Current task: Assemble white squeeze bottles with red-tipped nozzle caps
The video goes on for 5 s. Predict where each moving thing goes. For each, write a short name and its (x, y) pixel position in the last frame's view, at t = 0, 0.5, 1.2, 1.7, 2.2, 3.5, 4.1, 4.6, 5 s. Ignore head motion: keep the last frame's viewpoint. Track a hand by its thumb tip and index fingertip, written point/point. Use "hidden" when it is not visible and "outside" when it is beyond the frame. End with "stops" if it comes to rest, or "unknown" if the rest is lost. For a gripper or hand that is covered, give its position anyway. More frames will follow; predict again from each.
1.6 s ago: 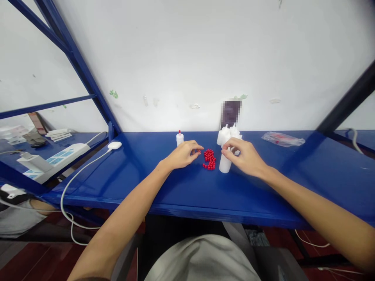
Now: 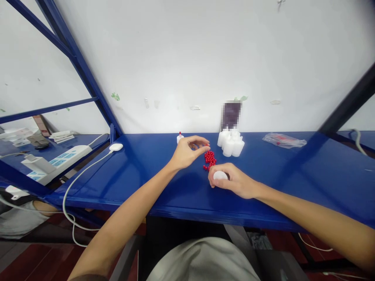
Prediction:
stack of white nozzle caps: (220, 177) (230, 164) (224, 159) (224, 161) (225, 162) (224, 164) (224, 158) stops
red-tipped white nozzle cap: hidden hidden (189, 124) (190, 148) stops
red-tipped white nozzle cap: hidden hidden hidden hidden hidden hidden (187, 124) (180, 134) (180, 135)
left hand: (210, 148)/(209, 144) (229, 153)/(225, 152) (192, 122)/(190, 124) (193, 146)/(193, 146) (206, 159)/(197, 167) (221, 159)/(222, 158) (187, 124)/(186, 124) (178, 129)/(178, 126) (203, 170)/(207, 169)
right hand: (210, 183)/(215, 186) (219, 155)/(212, 156) (219, 150)/(217, 158) (219, 151)/(219, 162) (220, 151)/(219, 162) (216, 154)/(222, 167) (215, 150)/(217, 158) (222, 150)/(219, 159) (217, 153)/(217, 161)

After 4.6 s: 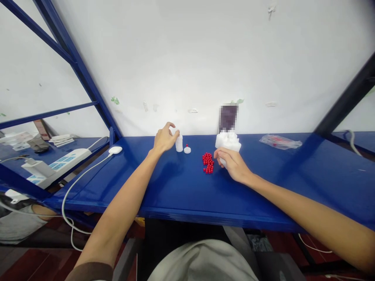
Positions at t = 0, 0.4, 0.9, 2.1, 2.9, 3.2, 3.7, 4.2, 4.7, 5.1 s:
stack of white nozzle caps: (223, 160) (221, 161) (223, 162) (227, 162) (232, 159) (222, 160) (222, 163) (218, 166) (219, 164) (221, 162)
left hand: (176, 132)/(176, 129) (201, 172)/(206, 171) (212, 157)/(212, 156) (187, 145)/(187, 143) (204, 165)/(205, 165) (205, 165)/(203, 163) (220, 159)/(215, 158) (219, 161)/(213, 159) (218, 165)/(219, 163) (210, 148)/(208, 149)
right hand: (219, 152)/(217, 161) (215, 155)/(215, 163) (218, 151)/(218, 166) (220, 153)/(219, 159) (232, 154)/(224, 154) (218, 154)/(216, 154) (210, 158)/(212, 165) (212, 165)/(214, 164) (214, 159)/(208, 160) (216, 155)/(212, 150)

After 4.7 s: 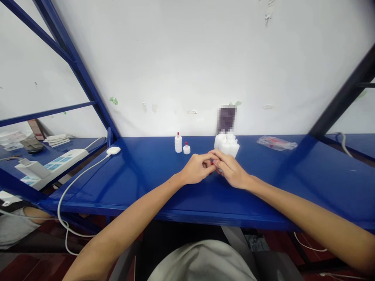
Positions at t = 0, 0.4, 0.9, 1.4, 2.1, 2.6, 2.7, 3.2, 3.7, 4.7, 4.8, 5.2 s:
stack of white nozzle caps: (219, 165) (220, 163) (217, 155) (222, 158) (222, 159) (222, 160) (222, 160) (218, 158) hidden hidden hidden hidden
red-tipped white nozzle cap: hidden (211, 153) (188, 143) (187, 145) (187, 145) (187, 145) (187, 145) (187, 145) (187, 145) hidden hidden hidden
red-tipped white nozzle cap: hidden hidden hidden hidden hidden hidden hidden hidden (216, 154) (188, 142) stops
left hand: (217, 166)/(219, 164) (209, 149)/(208, 150) (186, 142)/(188, 141) (203, 165)/(207, 167) (205, 173)/(204, 173) (202, 167)/(201, 167) (200, 165)/(201, 166) (215, 162)/(217, 162) (211, 152)/(210, 152) (187, 138)/(189, 136) (187, 139)/(188, 137) (202, 159)/(205, 159)
right hand: (214, 160)/(208, 161) (216, 156)/(212, 151) (211, 155)/(210, 155) (219, 155)/(214, 158) (217, 153)/(214, 160) (219, 150)/(213, 160) (219, 150)/(213, 160) (214, 159)/(211, 155) (218, 157)/(213, 149) (233, 143)/(235, 138) (234, 142)/(234, 140) (234, 148)/(231, 147)

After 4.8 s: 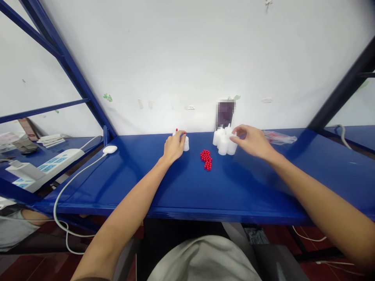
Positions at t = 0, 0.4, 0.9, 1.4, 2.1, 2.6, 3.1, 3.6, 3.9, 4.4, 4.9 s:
stack of white nozzle caps: (232, 146) (231, 153) (222, 153) (220, 156) (220, 157) (220, 157) (225, 155) (227, 158) (220, 158) stops
left hand: (185, 136)/(186, 133) (200, 156)/(204, 155) (201, 160)/(203, 160) (213, 152)/(210, 151) (215, 162)/(218, 161) (217, 159)/(218, 158) (181, 131)/(182, 131) (184, 132)/(185, 131) (184, 133)/(185, 132) (185, 133)/(186, 132) (195, 144)/(196, 141)
right hand: (233, 138)/(233, 135) (233, 143)/(230, 143) (215, 155)/(214, 158) (214, 157)/(218, 163) (209, 157)/(213, 166) (210, 153)/(215, 164) (207, 156)/(218, 160) (222, 149)/(221, 157) (216, 148)/(215, 159) (213, 150)/(214, 159) (212, 149)/(213, 160)

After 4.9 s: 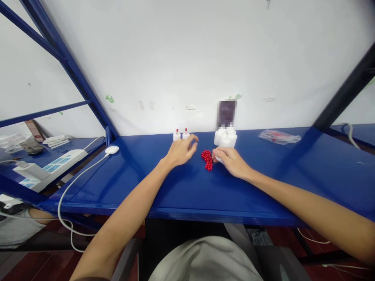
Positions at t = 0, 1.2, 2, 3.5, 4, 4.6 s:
stack of white nozzle caps: (220, 158) (221, 160) (230, 154) (221, 160) stops
red-tipped white nozzle cap: hidden hidden hidden hidden (202, 146) (177, 151)
left hand: (196, 144)/(197, 141) (216, 159)/(218, 156) (179, 147)/(178, 147) (215, 162)/(216, 161) (198, 144)/(196, 145) (180, 145)/(178, 143)
right hand: (213, 149)/(214, 160) (212, 152)/(217, 164) (215, 153)/(221, 156) (212, 156)/(214, 164) (218, 149)/(216, 156) (217, 154)/(220, 165)

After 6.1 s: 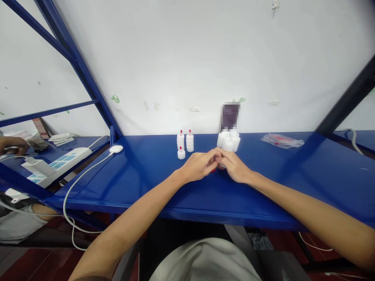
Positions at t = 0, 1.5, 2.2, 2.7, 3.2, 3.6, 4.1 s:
stack of white nozzle caps: hidden (227, 148) (227, 154) (228, 157) (223, 157) (224, 159) (227, 155)
left hand: (218, 163)/(219, 161) (192, 148)/(193, 146) (203, 160)/(205, 159) (208, 156)/(207, 154) (216, 159)/(218, 154) (216, 162)/(222, 158) (183, 137)/(182, 138)

